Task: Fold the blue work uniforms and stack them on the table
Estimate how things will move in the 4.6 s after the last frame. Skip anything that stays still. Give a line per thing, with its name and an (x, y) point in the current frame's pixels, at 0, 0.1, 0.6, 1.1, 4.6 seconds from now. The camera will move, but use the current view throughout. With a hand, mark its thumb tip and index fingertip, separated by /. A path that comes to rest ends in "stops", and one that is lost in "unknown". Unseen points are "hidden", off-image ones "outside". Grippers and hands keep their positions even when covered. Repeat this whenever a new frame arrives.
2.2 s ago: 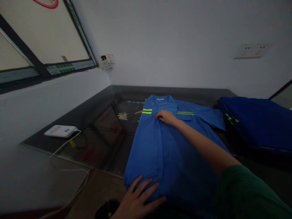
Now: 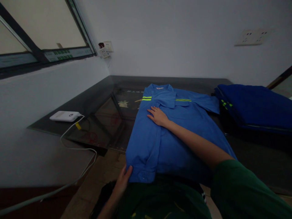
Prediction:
blue work shirt with yellow stripes: (170, 133) (170, 133) (169, 133) (172, 132) (162, 129)
right hand: (147, 116)/(147, 110) (148, 116)/(148, 110) (148, 116)/(147, 111) (153, 156)/(146, 147) (163, 179)/(164, 177)

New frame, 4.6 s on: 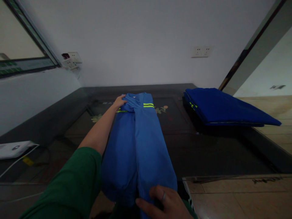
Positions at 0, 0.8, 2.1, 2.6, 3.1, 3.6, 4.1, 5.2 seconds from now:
blue work shirt with yellow stripes: (138, 143) (136, 141) (137, 146) (140, 139) (140, 135) stops
right hand: (140, 206)/(143, 200) outside/(133, 199) (165, 192)/(162, 192) (188, 166)/(195, 180) (153, 97)/(155, 97) (153, 98)/(152, 96) (151, 98)/(152, 97) (143, 105)/(145, 102)

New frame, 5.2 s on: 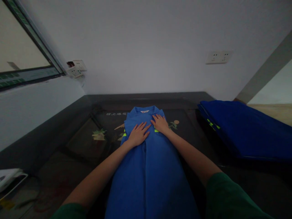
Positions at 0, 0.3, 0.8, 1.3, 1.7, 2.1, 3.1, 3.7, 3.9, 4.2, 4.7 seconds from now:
blue work shirt with yellow stripes: (147, 158) (147, 158) (147, 160) (147, 160) (147, 159) (147, 159) (147, 168) (147, 169) (148, 175) (148, 177) (149, 175)
right hand: (151, 120)/(153, 115) (150, 120)/(152, 114) (155, 128)/(156, 122) (156, 135)/(156, 127) (157, 135)/(157, 128) (153, 139)/(153, 129) (150, 152)/(146, 140) (143, 150)/(143, 138) (141, 151)/(140, 140) (143, 151)/(141, 139) outside

